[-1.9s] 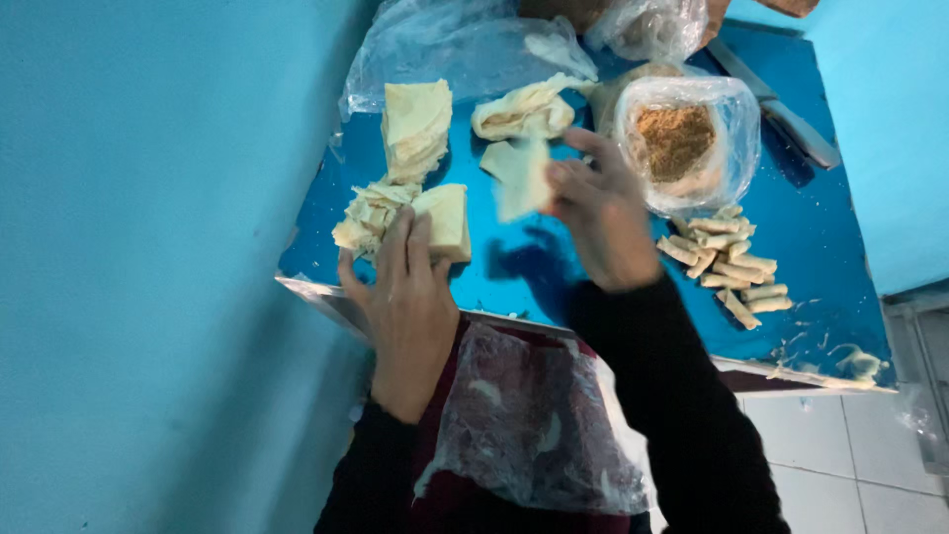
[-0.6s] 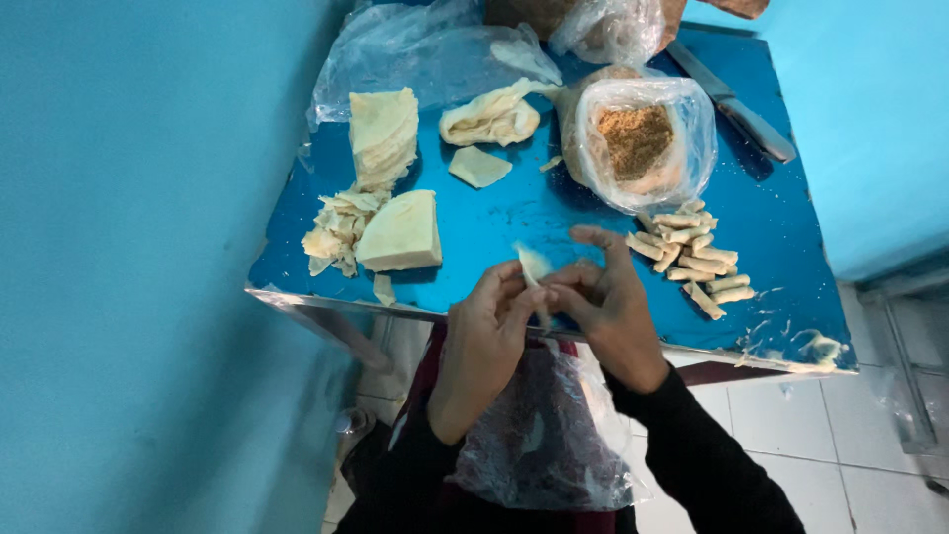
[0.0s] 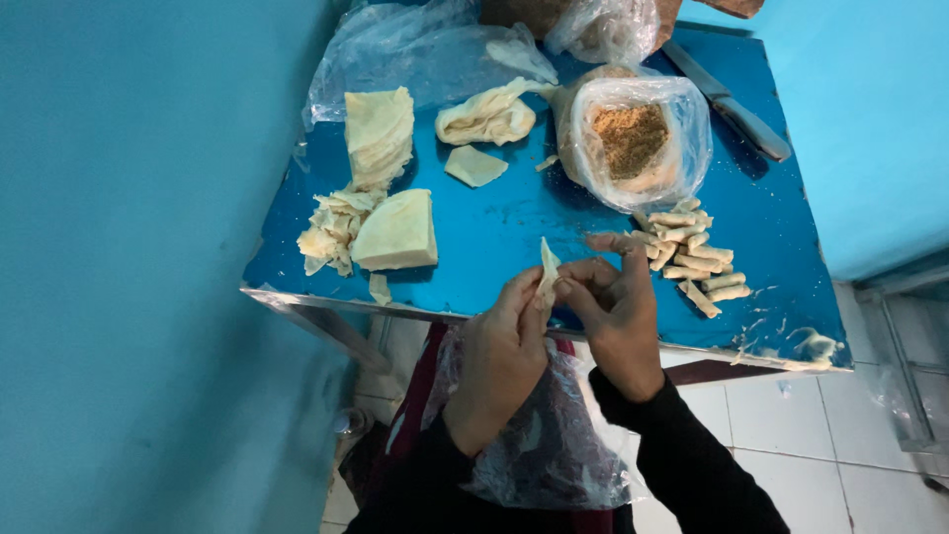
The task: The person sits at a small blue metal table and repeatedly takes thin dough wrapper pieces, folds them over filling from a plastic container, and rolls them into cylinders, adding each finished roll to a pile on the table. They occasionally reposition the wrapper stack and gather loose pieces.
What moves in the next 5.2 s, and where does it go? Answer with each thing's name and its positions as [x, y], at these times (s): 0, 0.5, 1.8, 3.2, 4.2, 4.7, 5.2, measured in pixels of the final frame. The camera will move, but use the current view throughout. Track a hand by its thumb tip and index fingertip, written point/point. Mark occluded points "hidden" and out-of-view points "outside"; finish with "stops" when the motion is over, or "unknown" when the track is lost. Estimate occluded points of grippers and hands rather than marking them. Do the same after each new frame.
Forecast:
thin dough wrapper: [549, 274] [626, 269] [570, 293] [594, 289] [632, 239] [564, 284] [564, 284]
thin dough wrapper: hidden [489, 273] [459, 233] stops
left hand: [542, 296]/[540, 266] [469, 267]/[464, 248] [541, 324]/[542, 313] [565, 298]/[563, 287] [440, 301]/[437, 291] [305, 221]/[307, 211] [536, 318]/[544, 300]
right hand: [564, 287]/[593, 244] [672, 261]/[669, 229] [616, 261]/[585, 234] [613, 280]/[614, 227] [653, 242]/[694, 192] [647, 202]/[658, 158] [605, 151]/[626, 96]

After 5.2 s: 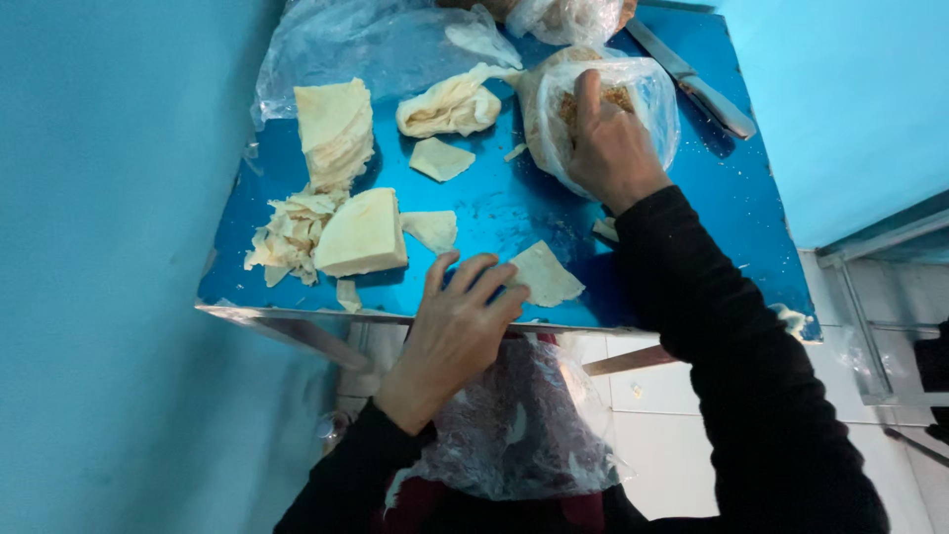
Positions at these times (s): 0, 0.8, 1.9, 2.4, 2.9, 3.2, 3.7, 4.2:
thin dough wrapper: [544, 276] [531, 277] [543, 271] [541, 263] [541, 271] [534, 265] [536, 284] [530, 261]
left hand: [515, 310]/[522, 292] [514, 280]/[502, 278] [517, 292]/[532, 283] [526, 278]/[531, 272] [527, 277]/[522, 279] [518, 286]/[526, 257] [517, 327]/[511, 303] [426, 227]/[424, 228]
right hand: [575, 135]/[593, 77] [544, 287]/[541, 248] [567, 300]/[563, 233] [555, 275]/[542, 210] [554, 271]/[541, 201] [556, 284]/[549, 226] [575, 304]/[553, 264] [542, 263]/[545, 207]

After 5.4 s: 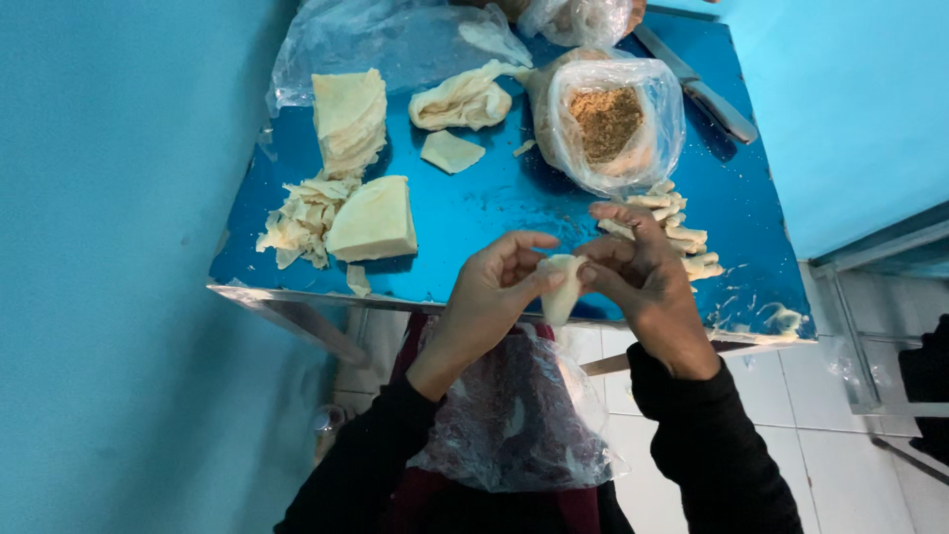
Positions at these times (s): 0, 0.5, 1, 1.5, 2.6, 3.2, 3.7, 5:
thin dough wrapper: [559, 285] [571, 283] [568, 274] [554, 260] [540, 276] [546, 277] stops
left hand: [553, 272]/[553, 246] [562, 291]/[552, 284] [559, 280]/[567, 279] [540, 284]/[544, 255] [527, 333]/[530, 302] [534, 329]/[541, 301] [525, 323]/[549, 299] [512, 287]/[502, 281]
right hand: [585, 274]/[598, 216] [599, 262]/[610, 208] [597, 260]/[601, 210] [606, 271]/[605, 224] [698, 327]/[658, 287] [614, 268]/[567, 224] [645, 232]/[653, 178] [560, 230]/[576, 195]

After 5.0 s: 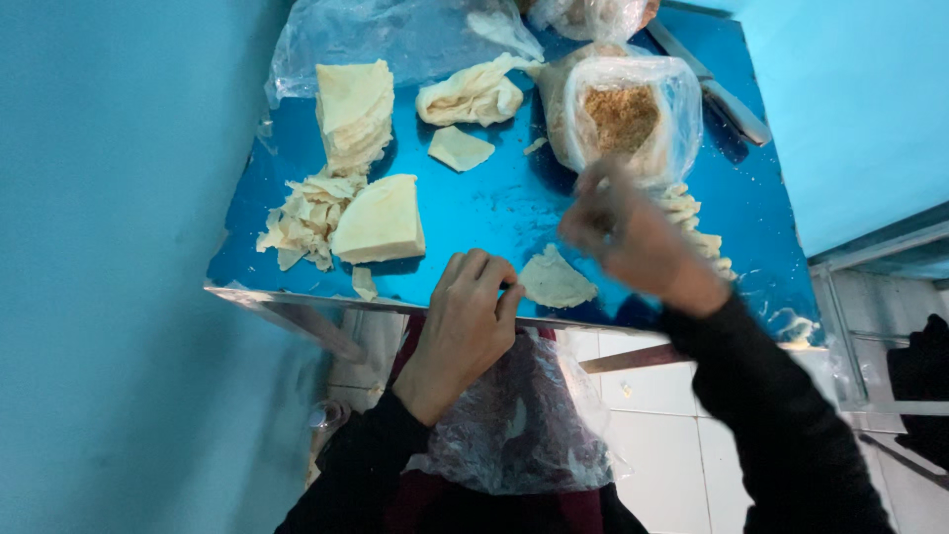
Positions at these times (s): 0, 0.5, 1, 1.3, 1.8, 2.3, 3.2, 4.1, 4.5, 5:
thin dough wrapper: [556, 280] [544, 278] [557, 277] [557, 278] [553, 275] [550, 275] [550, 273] [545, 268] [557, 260] hidden
left hand: [518, 289]/[508, 283] [516, 287]/[505, 285] [533, 284]/[521, 278] [527, 287]/[532, 276] [530, 304]/[540, 287] [529, 273]/[533, 269] [526, 278]/[527, 269] [558, 301]/[533, 236] [446, 261]/[426, 213] [378, 248]/[348, 205]
right hand: [569, 231]/[586, 195] [570, 291]/[569, 258] [600, 283]/[599, 240] [597, 284]/[590, 239] [578, 286]/[586, 243] [554, 273]/[537, 218] [568, 282]/[564, 232] [587, 311]/[558, 250] [557, 270]/[565, 223] [517, 242]/[522, 174]

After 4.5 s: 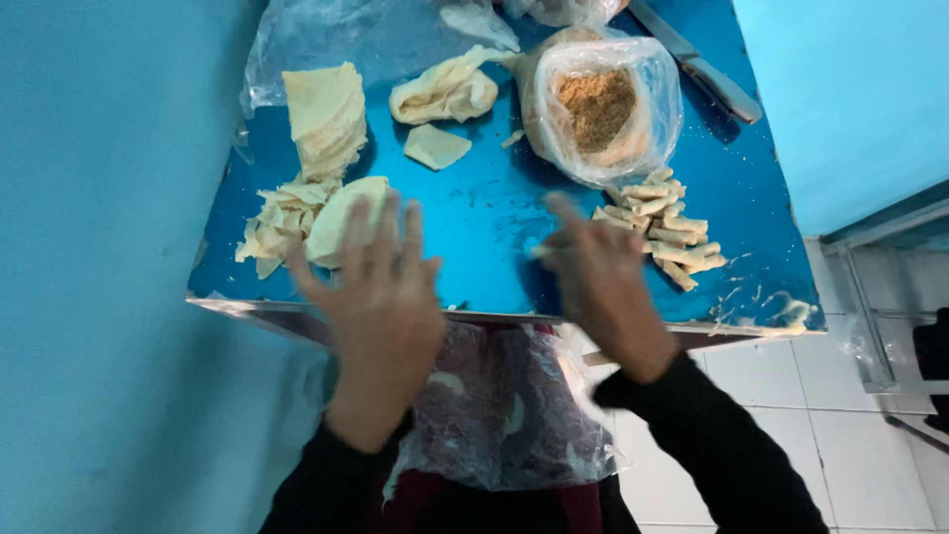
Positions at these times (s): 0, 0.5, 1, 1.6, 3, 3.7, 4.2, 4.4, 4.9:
small stack of dough wrappers: [347, 217] [347, 217] [356, 213] [365, 206] [531, 368] [516, 374] [534, 398] [503, 450] [561, 197]
left hand: [433, 259]/[409, 212] [366, 250]/[333, 208] [381, 229]/[338, 178] [377, 218]/[323, 165] [514, 356]/[506, 347] [459, 392]/[469, 362] [424, 421]/[462, 341] [442, 418]/[485, 346] [474, 423]/[516, 370]
right hand: [548, 262]/[551, 214] [503, 236]/[500, 167] [399, 242]/[386, 155] [413, 229]/[396, 157] [545, 359]/[540, 289] [542, 407]/[567, 337] [546, 439]/[551, 394] [530, 450]/[522, 420] [588, 209]/[583, 164]

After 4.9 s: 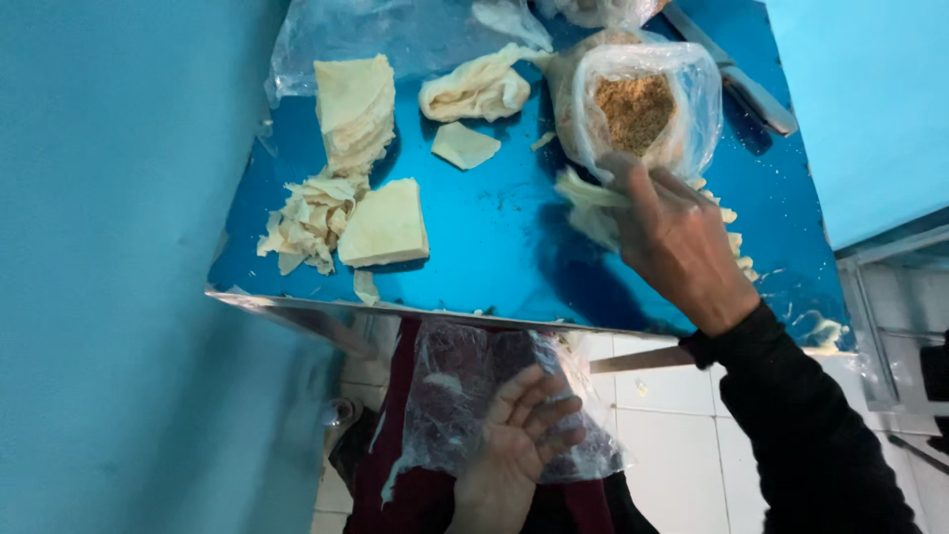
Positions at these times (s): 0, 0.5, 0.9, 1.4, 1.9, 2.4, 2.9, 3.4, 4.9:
small stack of dough wrappers: [595, 205] [550, 302] [516, 398] [510, 371] [518, 353] [507, 368] [370, 193] [361, 185] [348, 203]
thin dough wrapper: hidden hidden hidden hidden hidden [573, 342] [558, 278] [575, 277] [577, 265]
left hand: [487, 431]/[529, 378] [479, 372]/[565, 372] [493, 397]/[512, 365] [467, 375]/[490, 343] [510, 363]/[505, 315] [488, 356]/[488, 327] [368, 183]/[331, 142] [366, 183]/[317, 138] [574, 249]/[570, 247]
right hand: [614, 218]/[614, 171] [586, 307]/[590, 278] [622, 289]/[616, 252] [646, 227]/[646, 179] [548, 346]/[579, 284] [604, 329]/[604, 287] [585, 287]/[580, 271] [616, 294]/[628, 235] [606, 261]/[641, 195]

